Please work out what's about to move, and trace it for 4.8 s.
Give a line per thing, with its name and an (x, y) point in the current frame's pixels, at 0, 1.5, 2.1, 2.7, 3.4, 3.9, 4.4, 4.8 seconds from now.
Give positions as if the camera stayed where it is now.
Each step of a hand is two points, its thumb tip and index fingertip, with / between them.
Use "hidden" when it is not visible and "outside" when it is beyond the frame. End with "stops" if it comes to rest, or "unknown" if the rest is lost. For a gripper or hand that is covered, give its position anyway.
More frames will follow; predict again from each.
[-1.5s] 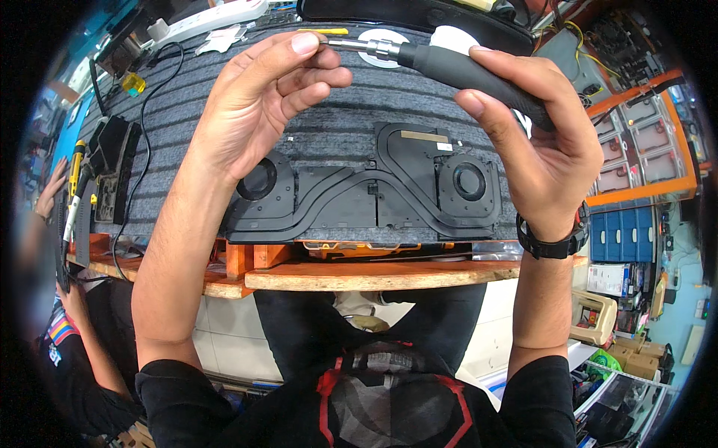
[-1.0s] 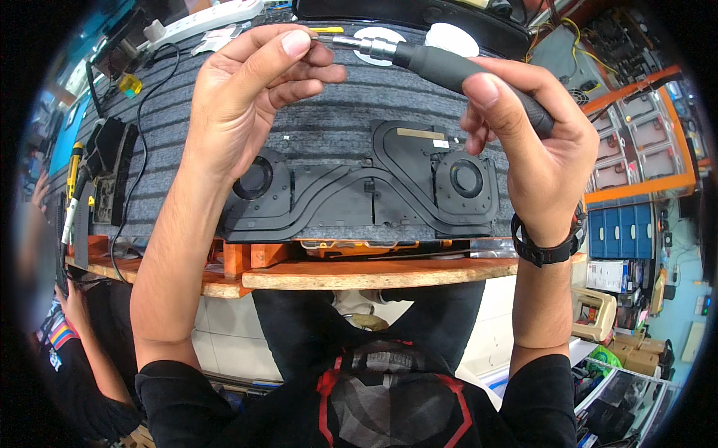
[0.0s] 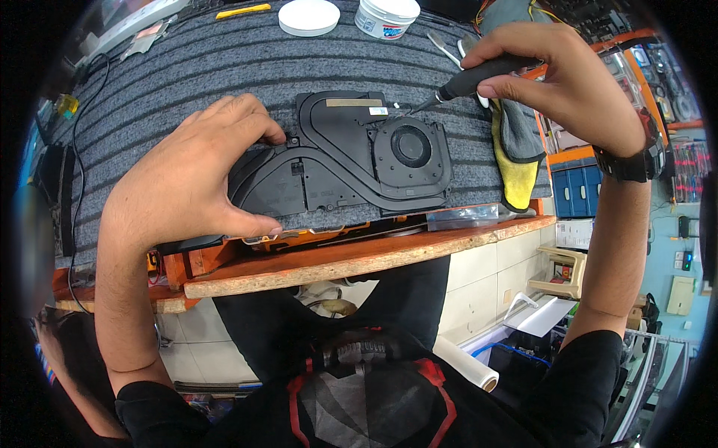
black-handled screwdriver: (471, 80) (442, 88) (446, 81) (437, 83) (460, 77) (457, 80) (459, 8) outside
left hand: (261, 228)/(267, 135) (259, 222)/(268, 137) (169, 26)/(169, 17) (207, 19)/(206, 19) (225, 14)/(219, 10) (223, 13)/(220, 6) (246, 3)/outside outside
right hand: (491, 93)/(479, 62) (463, 80)/(480, 62) (454, 63)/(483, 53) (461, 73)/(476, 53) (489, 86)/(481, 53) (482, 81)/(479, 54) (486, 17)/outside outside

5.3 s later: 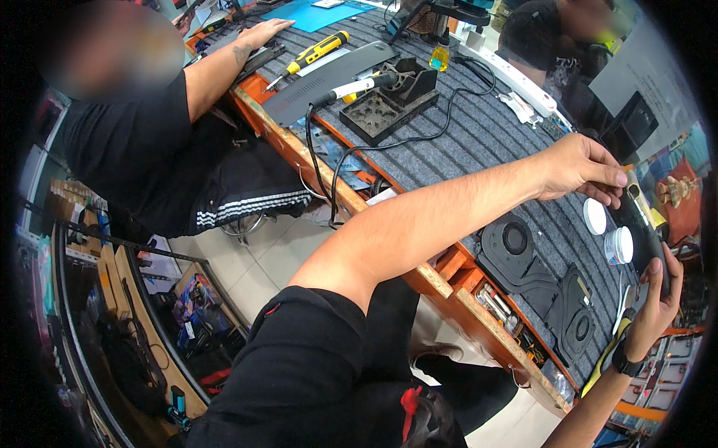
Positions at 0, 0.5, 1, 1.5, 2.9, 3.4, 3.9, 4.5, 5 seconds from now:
black-handled screwdriver: (651, 239) (648, 239) (650, 244) (613, 251) (572, 208) (566, 206) stops
left hand: (622, 177)/(620, 184) (620, 180)/(618, 187) (623, 190)/(619, 194) (583, 104)/(597, 136) (583, 97)/(594, 131) (575, 92)/(588, 124) stops
right hand: (658, 262)/(662, 245) (650, 264)/(660, 246) (653, 258)/(656, 243) (614, 258)/(619, 237) (574, 215)/(572, 202) (564, 188)/(580, 176) (563, 193)/(584, 187) (557, 185)/(581, 190) (568, 202)/(584, 193)

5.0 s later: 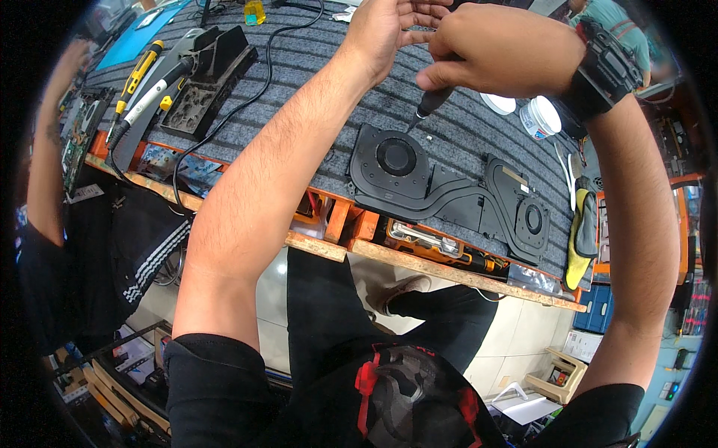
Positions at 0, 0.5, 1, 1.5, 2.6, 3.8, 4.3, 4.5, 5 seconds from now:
black-handled screwdriver: (434, 97) (432, 100) (414, 70) (403, 55) stops
yellow and gray microfiber cloth: (581, 236) (581, 236) (581, 236) (581, 236) (550, 312) (545, 154) (545, 155) (558, 157) (560, 270)
left hand: outside outside outside outside (619, 289)/(616, 284) (362, 86)/(363, 84) (363, 88)/(365, 87) (361, 90)/(362, 87) (396, 130)/(394, 107)
right hand: (442, 86)/(463, 69) (447, 94)/(475, 79) (414, 48)/(422, 45) (604, 162)/(600, 165) (595, 353)/(600, 309) (553, 124)/(537, 106) (552, 123)/(538, 107) (570, 136)/(561, 123) (585, 244)/(577, 232)

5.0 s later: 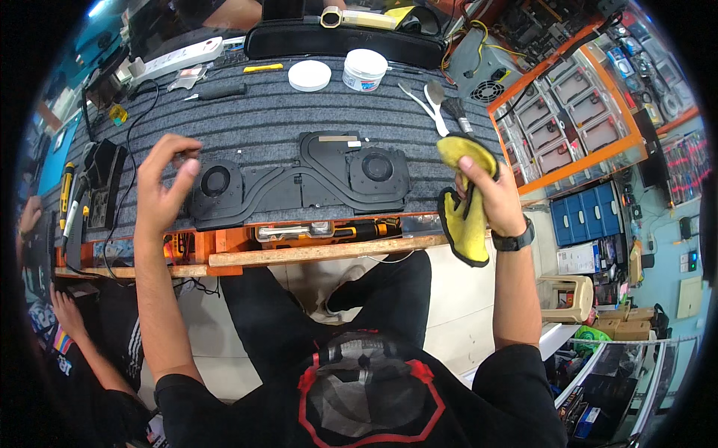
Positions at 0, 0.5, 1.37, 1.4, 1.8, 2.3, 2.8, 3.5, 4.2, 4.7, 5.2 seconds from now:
yellow and gray microfiber cloth: (467, 202) (433, 219) (432, 204) (436, 205) (418, 209) (411, 217) (409, 218) (423, 238) (434, 237) (407, 233) (410, 234)
left hand: (200, 166)/(198, 149) (276, 216)/(279, 161) stops
right hand: (459, 163)/(450, 156) (416, 202)/(399, 168) (412, 183)/(389, 150) (415, 183)/(393, 151) (396, 185)/(371, 155) (394, 207)/(362, 169) (381, 190)/(365, 156) (405, 231)/(378, 188) (422, 238)/(395, 193) (402, 237)/(374, 192) (407, 233)/(370, 198)

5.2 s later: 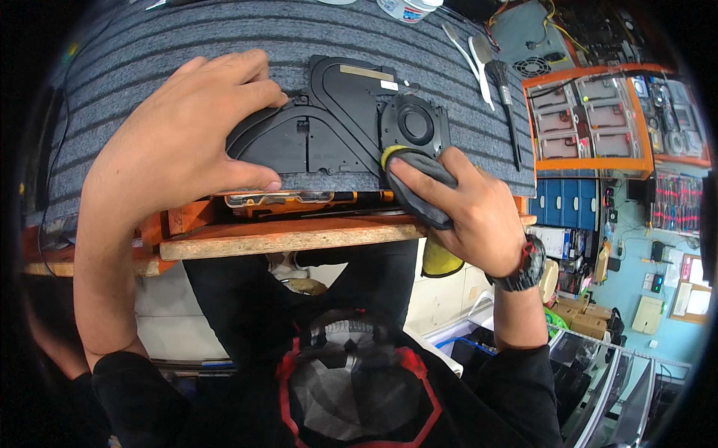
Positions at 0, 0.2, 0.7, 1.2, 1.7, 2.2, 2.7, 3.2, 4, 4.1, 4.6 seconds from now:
yellow and gray microfiber cloth: (426, 209) (438, 212) (449, 214) (438, 209) (434, 206) (432, 204) (452, 195) (448, 198) (469, 212) (452, 206) (418, 215)
right hand: (434, 215)/(402, 166) (440, 215)/(402, 169) (443, 226)/(433, 163) (442, 218)/(435, 154) (445, 207)/(436, 144) (441, 209)/(433, 149) (452, 177)/(440, 121) (446, 184)/(447, 129) (465, 195)/(451, 144) (456, 206)/(449, 148) (426, 224)/(412, 161)

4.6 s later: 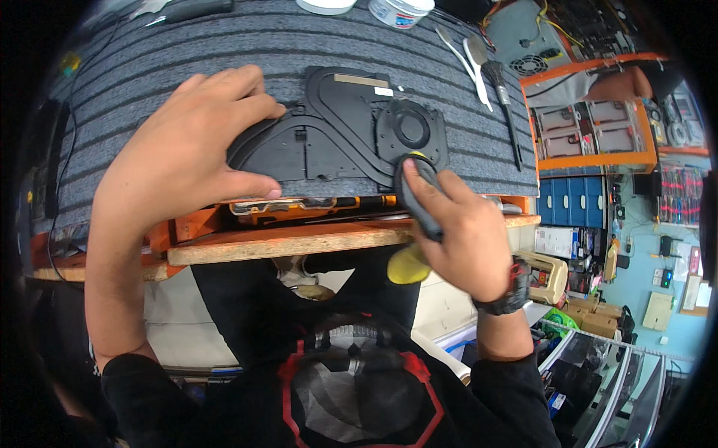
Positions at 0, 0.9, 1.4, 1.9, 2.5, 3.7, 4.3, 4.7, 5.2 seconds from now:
yellow and gray microfiber cloth: (417, 218) (375, 177) (373, 170) (372, 176) (366, 174) (530, 160) (478, 52) (451, 50) (459, 129)
left hand: (257, 189)/(267, 106) (270, 184)/(279, 106) (270, 184)/(279, 110) (268, 183)/(278, 107) (269, 184)/(278, 107) (270, 187)/(279, 109) (271, 196)/(277, 113) (270, 196)/(276, 113) (253, 194)/(264, 101)
right hand: (426, 227)/(409, 166) (357, 142)/(329, 85) (349, 136)/(329, 78) (349, 141)/(331, 82) (364, 162)/(342, 108) (558, 124)/(523, 81) outside (419, 2)/outside (488, 100)/(449, 78)

